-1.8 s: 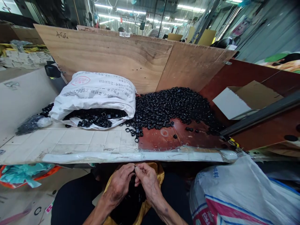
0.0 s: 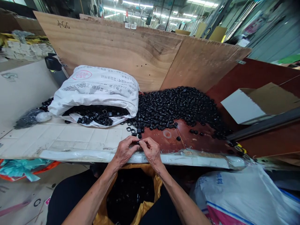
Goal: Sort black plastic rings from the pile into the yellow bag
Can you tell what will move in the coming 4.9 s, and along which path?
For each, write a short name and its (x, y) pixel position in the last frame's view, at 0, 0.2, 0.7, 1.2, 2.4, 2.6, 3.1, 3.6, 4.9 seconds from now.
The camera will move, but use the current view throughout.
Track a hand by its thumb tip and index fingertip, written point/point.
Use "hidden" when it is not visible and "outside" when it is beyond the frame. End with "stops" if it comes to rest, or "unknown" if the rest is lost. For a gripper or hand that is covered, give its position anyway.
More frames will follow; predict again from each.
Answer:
black plastic ring: (134, 134) (134, 134) (134, 134) (134, 134) (134, 134) (133, 139) (130, 141) (132, 142) (134, 140)
left hand: (138, 145)/(140, 142) (139, 147)/(142, 143) (139, 145)/(139, 141) (139, 146)/(139, 142) (127, 140)/(130, 136) (130, 141)/(133, 136) (129, 143)/(132, 140) (132, 145)/(135, 140) (134, 145)/(136, 142)
right hand: (141, 141)/(141, 145) (141, 140)/(144, 149) (142, 143)/(142, 148) (141, 144)/(140, 144) (141, 141)/(139, 135) (141, 141)/(138, 138) (139, 144)/(137, 139) (138, 143)/(138, 138) (137, 144)/(136, 144)

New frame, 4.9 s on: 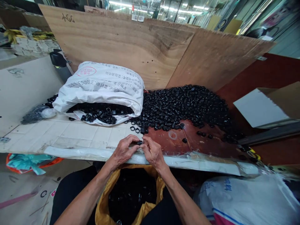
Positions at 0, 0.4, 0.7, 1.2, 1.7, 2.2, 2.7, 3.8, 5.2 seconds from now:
handful of black plastic rings: hidden hidden hidden (139, 123) (141, 125) (137, 130) (139, 130) (133, 132) (133, 132)
left hand: (137, 145)/(140, 142) (137, 145)/(139, 142) (136, 147)/(140, 145) (138, 152)/(137, 148) (144, 131)/(144, 118) (138, 137)/(137, 126) (135, 143)/(132, 128) (136, 144)/(137, 145) (136, 146)/(138, 142)
right hand: (141, 144)/(140, 144) (141, 144)/(142, 147) (141, 146)/(140, 145) (147, 141)/(148, 139) (143, 121)/(144, 116) (136, 130)/(137, 121) (160, 129)/(163, 124) (146, 146)/(144, 144) (141, 145)/(140, 141)

